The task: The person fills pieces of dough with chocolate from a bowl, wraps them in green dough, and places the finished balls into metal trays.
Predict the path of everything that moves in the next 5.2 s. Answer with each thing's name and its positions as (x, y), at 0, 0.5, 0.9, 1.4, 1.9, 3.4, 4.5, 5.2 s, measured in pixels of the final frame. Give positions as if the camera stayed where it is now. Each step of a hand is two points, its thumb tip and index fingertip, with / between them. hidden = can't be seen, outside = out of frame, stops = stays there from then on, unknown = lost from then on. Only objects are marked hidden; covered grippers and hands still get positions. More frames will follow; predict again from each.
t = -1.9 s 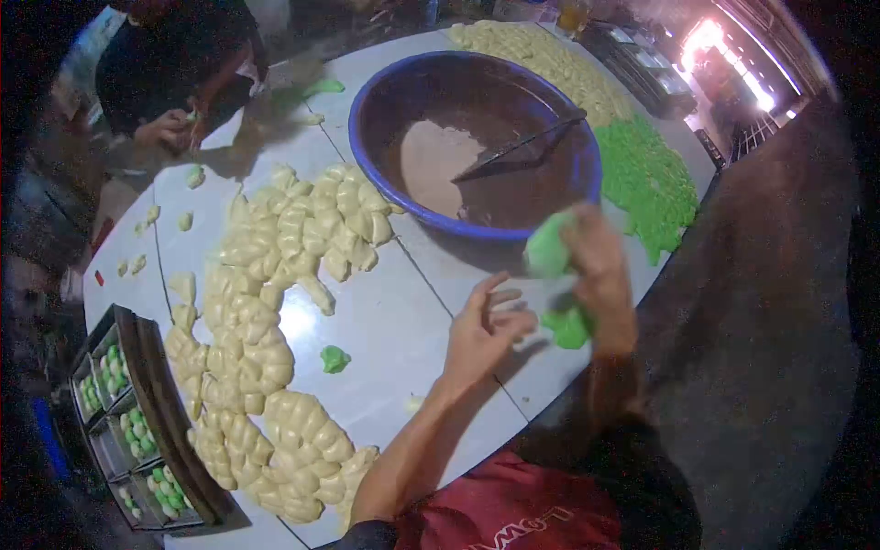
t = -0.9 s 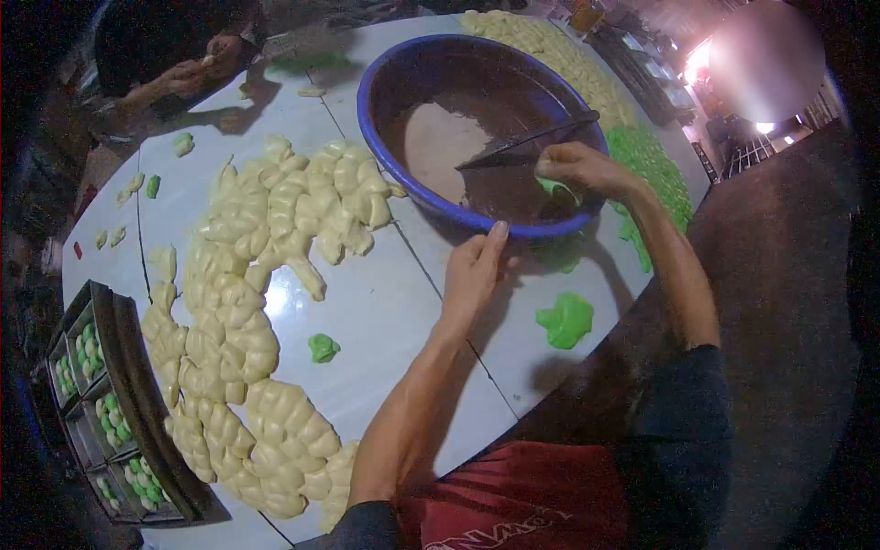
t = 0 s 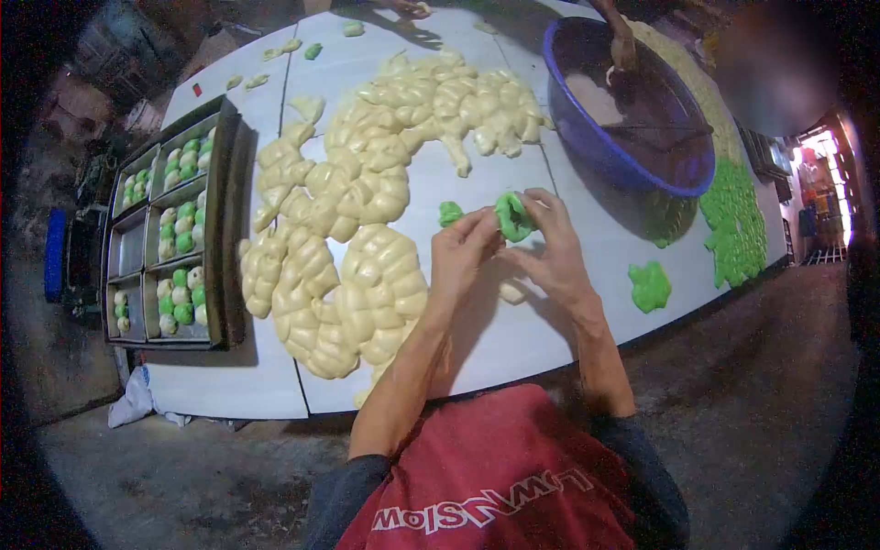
green dough piece: (513, 216) (495, 244) (511, 242) (524, 272) (521, 267) (516, 287) stops
left hand: (494, 219)/(497, 212) (488, 219)/(492, 216) (496, 246)/(505, 229) (525, 259)/(524, 252) (505, 249)/(496, 240) (475, 304)/(461, 265) (306, 305)/(304, 294) (382, 415)/(363, 387)
right hand: (510, 247)/(518, 195) (500, 246)/(498, 235) (503, 255)/(515, 236) (528, 237)/(532, 251) (536, 268)/(532, 257) (500, 265)/(504, 253) (430, 277)/(444, 273) (436, 386)/(442, 370)

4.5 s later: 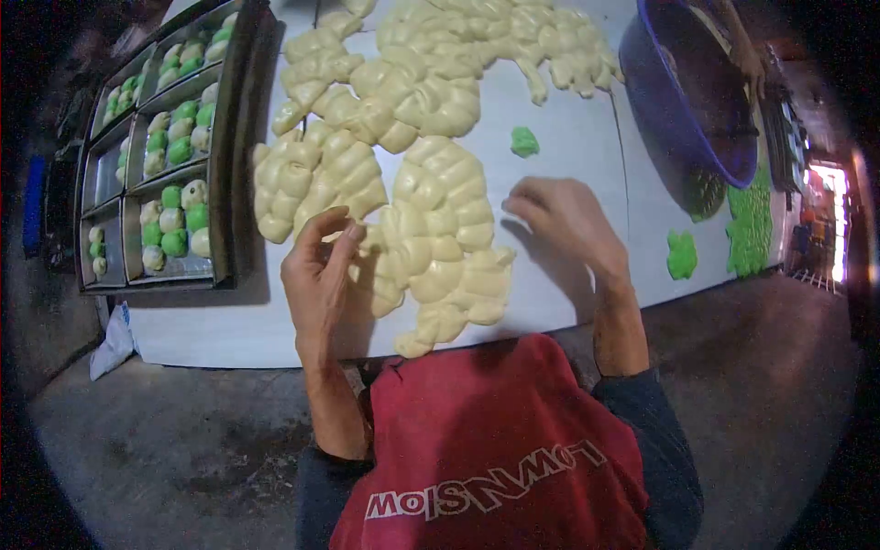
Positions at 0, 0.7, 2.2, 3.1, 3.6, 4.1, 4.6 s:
small cream dough ball: hidden hidden (535, 309) (558, 294) (545, 268) (549, 261) (523, 270)
left hand: (354, 229)/(348, 214) (433, 364)/(414, 331) (500, 306)/(523, 282) (556, 319)/(543, 283) (535, 266)/(528, 267) (539, 268)/(537, 258) (518, 248)/(517, 247)
right hand: (516, 208)/(524, 205) (498, 332)/(507, 314) (519, 311)/(523, 296) (569, 301)/(558, 274) (535, 277)/(538, 258) (532, 270)/(535, 244) (536, 265)/(523, 247)

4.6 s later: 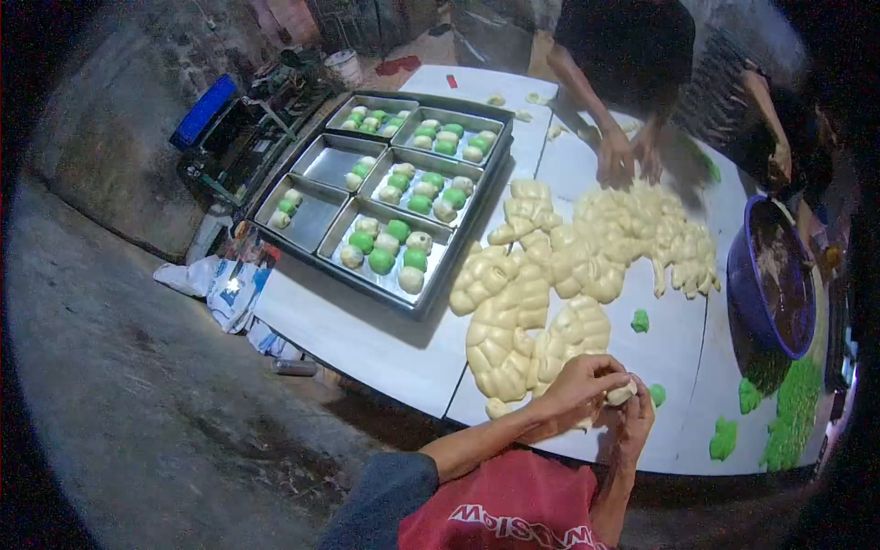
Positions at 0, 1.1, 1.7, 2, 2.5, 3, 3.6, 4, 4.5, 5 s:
small cream dough ball: (620, 393) (668, 413) stops
cream dough piece: hidden hidden hidden hidden hidden hidden (598, 424) (618, 422) stops
left hand: (623, 377)/(620, 380) (570, 355)/(573, 338) (566, 364)/(564, 351) (593, 376)/(606, 371) (587, 335)/(591, 322) (595, 382)/(600, 380) (595, 390)/(607, 371) (598, 422)/(621, 395) (607, 423)/(602, 412) (603, 420)/(600, 410)
right hand: (629, 391)/(624, 381) (668, 416)/(678, 411) (613, 402)/(624, 395) (588, 396)/(602, 391) (608, 390)/(621, 387) (588, 404)/(594, 405) (597, 430)/(603, 419) (626, 413)/(623, 409) (611, 419)/(612, 417) (628, 430)/(622, 422)

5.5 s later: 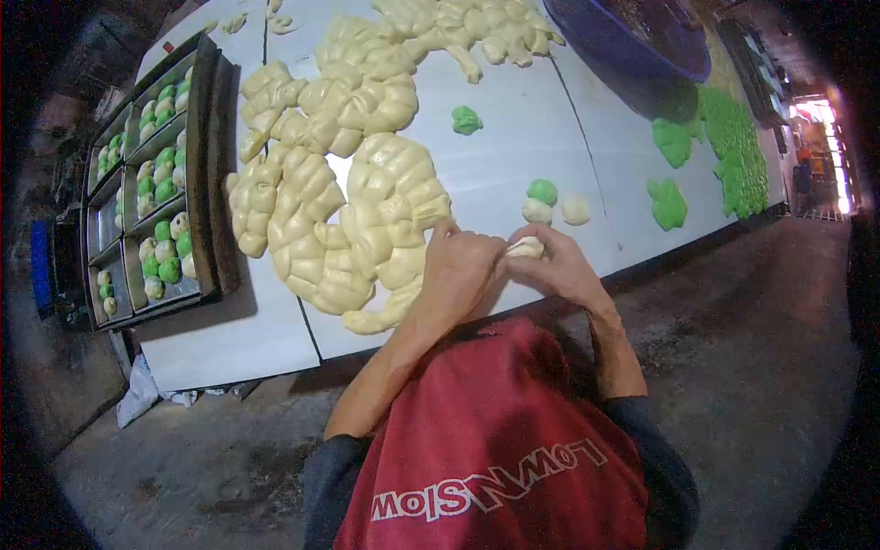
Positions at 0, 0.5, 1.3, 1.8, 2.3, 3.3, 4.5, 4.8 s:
cream dough piece: (524, 249) (708, 194) (561, 137) stops
larger cream dough piece: hidden hidden (450, 269) (469, 276) (588, 277) (495, 272) (509, 144) (509, 144)
left hand: (509, 265)/(497, 260) (499, 256)/(487, 227) (416, 275)/(405, 248) (419, 276)/(422, 249) (422, 272)/(422, 244) (485, 292)/(473, 280) (359, 313)/(353, 302) (403, 301)/(404, 280)
right hand: (512, 256)/(511, 248) (740, 203)/(698, 155) (459, 282)/(466, 259) (474, 289)/(478, 275) (604, 296)/(601, 266) (486, 282)/(488, 280) (470, 260)/(476, 249) (429, 286)/(444, 264)

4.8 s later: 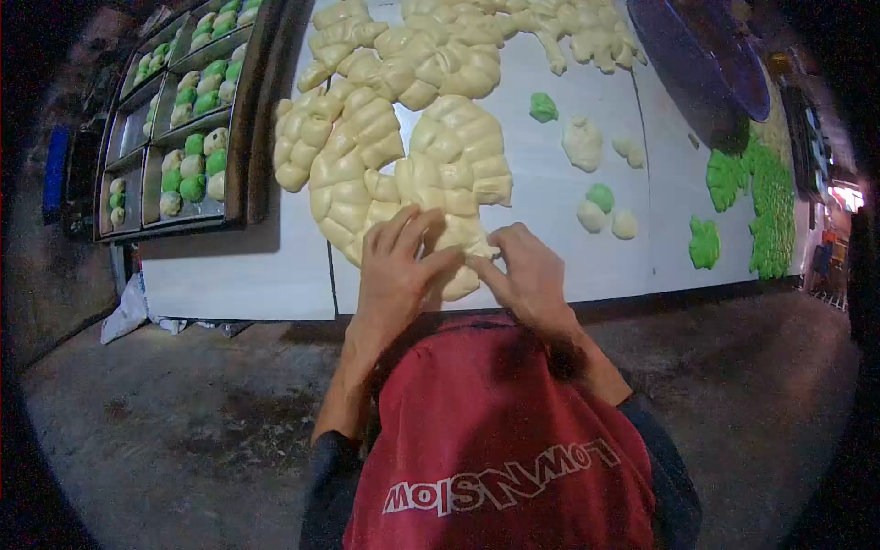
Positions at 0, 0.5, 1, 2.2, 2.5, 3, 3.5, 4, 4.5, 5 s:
cream dough piece: (483, 252) (493, 264) (472, 279) (534, 279) (518, 276) (512, 274) (539, 269) (580, 262) (530, 185) (530, 185)
left hand: (445, 271)/(453, 249) (446, 243)/(465, 233) (465, 240)/(478, 233) (473, 255)/(484, 224) (498, 306)/(496, 264) (496, 306)/(487, 272) (494, 295)/(483, 293) (493, 287)/(481, 286) (463, 236)/(463, 204) (466, 302)/(470, 229)
right hand: (475, 262)/(495, 244) (496, 270)/(508, 260) (465, 282)/(475, 271) (532, 287)/(537, 261) (523, 281)/(518, 266) (520, 271)/(510, 259) (525, 271)/(528, 254) (575, 274)/(573, 247) (529, 240)/(550, 212) (477, 283)/(485, 254)

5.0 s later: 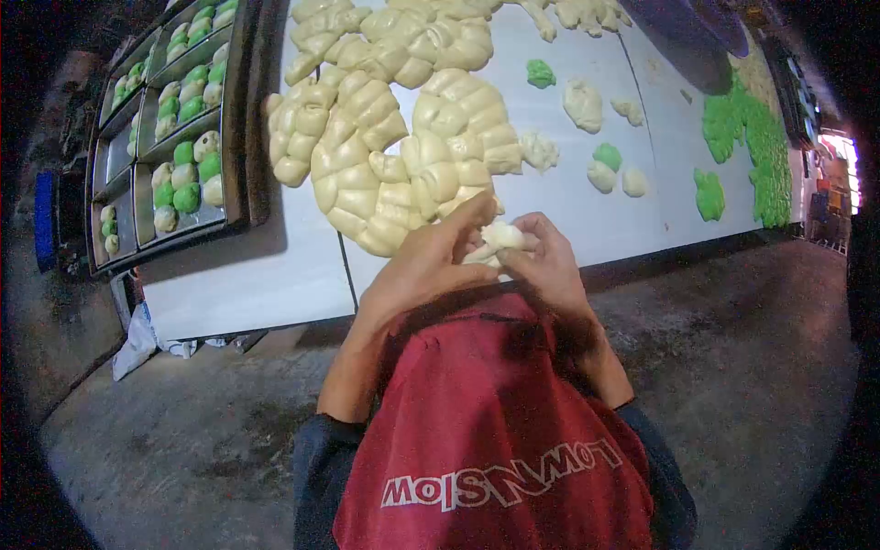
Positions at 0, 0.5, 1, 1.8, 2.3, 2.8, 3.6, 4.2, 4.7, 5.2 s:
cream dough piece: (628, 110) (628, 110) (628, 110) (628, 110) (628, 110) (628, 110) (628, 110) (624, 105) (611, 133) (603, 145)
cream dough piece: (502, 238) (493, 247) (504, 254) (571, 289) (563, 205) stops
cream dough piece: hidden hidden (431, 268) (432, 275) (420, 269) (514, 258) (529, 196) (616, 62) stops
left hand: (495, 274)/(487, 199) (475, 265)/(478, 227) (435, 258)/(434, 255) (435, 272)/(427, 266) (384, 270)/(390, 244) (389, 292)/(382, 250) (536, 219)/(495, 128) (541, 173)/(517, 128) (644, 148)/(622, 103) (577, 125)/(565, 109)
right hand: (500, 254)/(504, 225) (505, 257)/(496, 229) (512, 268)/(506, 251) (568, 305)/(546, 282) (543, 223)/(567, 196) (511, 268)/(502, 238) (530, 214)/(534, 176) (639, 99)/(640, 80) (643, 117)/(618, 112) (633, 135)/(618, 123)

